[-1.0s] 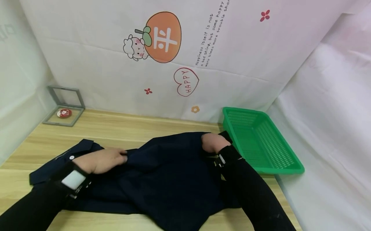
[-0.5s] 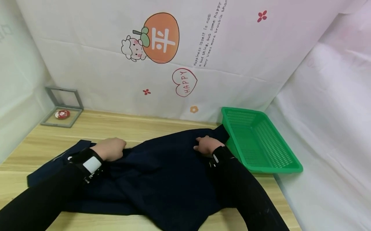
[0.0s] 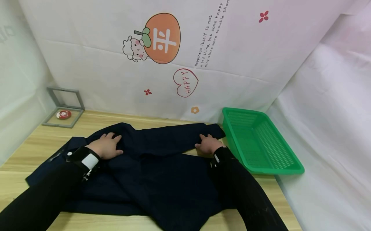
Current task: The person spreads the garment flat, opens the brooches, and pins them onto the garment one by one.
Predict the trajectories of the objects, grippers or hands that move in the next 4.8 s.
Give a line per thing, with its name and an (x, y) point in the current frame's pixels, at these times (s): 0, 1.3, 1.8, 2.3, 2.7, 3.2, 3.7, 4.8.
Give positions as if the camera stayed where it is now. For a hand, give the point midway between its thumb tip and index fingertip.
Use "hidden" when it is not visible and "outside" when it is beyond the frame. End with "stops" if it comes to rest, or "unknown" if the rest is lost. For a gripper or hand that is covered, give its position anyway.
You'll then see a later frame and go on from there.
navy button-up shirt: (145, 171) (139, 168) (138, 167) (139, 168) (138, 168) (138, 167) (139, 166) (139, 164)
right hand: (201, 140) (191, 154) (190, 175) (192, 176) (193, 177) (190, 230) (217, 144) (207, 175)

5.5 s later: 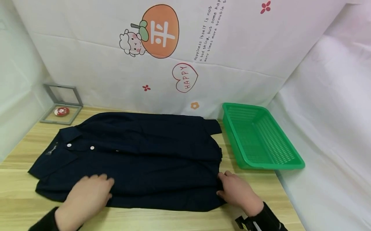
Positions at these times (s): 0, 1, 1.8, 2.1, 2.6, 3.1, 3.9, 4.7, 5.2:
navy button-up shirt: (139, 161) (139, 171) (139, 170) (139, 170) (139, 170) (140, 170) (140, 170) (140, 173) (140, 174)
left hand: (116, 191) (109, 223) (102, 175) (101, 169) (125, 177) (128, 182) (132, 198) outside (108, 204)
right hand: (222, 188) (229, 198) (227, 161) (229, 149) (223, 157) (228, 168) (227, 214) outside (223, 215)

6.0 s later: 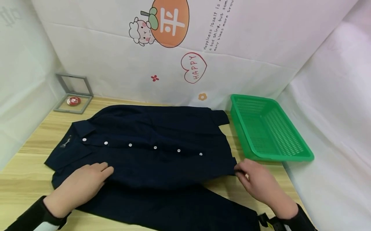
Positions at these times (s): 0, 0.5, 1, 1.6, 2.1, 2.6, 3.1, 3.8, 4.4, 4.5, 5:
left hand: (112, 179) (89, 184) (101, 186) (109, 190) (108, 190) (107, 192) (113, 164) (134, 121) (136, 118) (137, 117) (128, 122)
right hand: (238, 176) (230, 211) (244, 200) (236, 189) (244, 197) (232, 196) (230, 174) (212, 118) (223, 110) (224, 110) (222, 130)

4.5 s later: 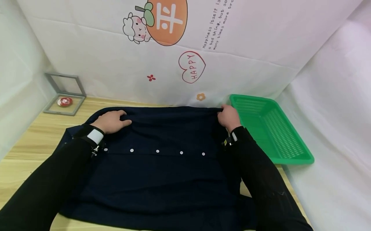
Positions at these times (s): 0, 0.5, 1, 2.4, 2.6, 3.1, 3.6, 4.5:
left hand: (133, 118) (122, 124) (124, 137) (135, 120) (135, 116) (136, 130) (138, 109) (128, 113)
right hand: (223, 111) (221, 132) (218, 168) (211, 122) (208, 126) (210, 170) (223, 114) (208, 122)

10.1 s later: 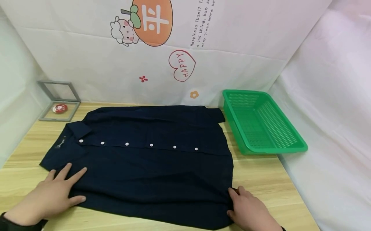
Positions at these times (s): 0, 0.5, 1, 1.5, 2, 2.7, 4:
left hand: (93, 184) (91, 190) (95, 196) (133, 205) (130, 209) (103, 221) (93, 217)
right hand: (232, 202) (237, 192) (240, 197) (185, 205) (214, 204) (248, 208) (238, 203)

